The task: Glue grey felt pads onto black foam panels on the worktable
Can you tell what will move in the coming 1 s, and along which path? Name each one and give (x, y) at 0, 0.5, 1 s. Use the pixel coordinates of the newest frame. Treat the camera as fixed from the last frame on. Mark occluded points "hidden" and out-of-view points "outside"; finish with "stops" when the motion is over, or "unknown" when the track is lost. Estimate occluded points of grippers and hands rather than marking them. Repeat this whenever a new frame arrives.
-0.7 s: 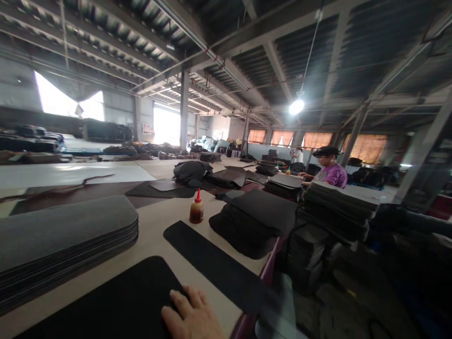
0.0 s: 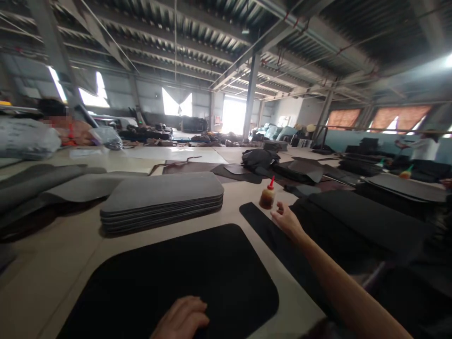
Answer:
glue bottle with red nozzle: (268, 197) (262, 197) (254, 197)

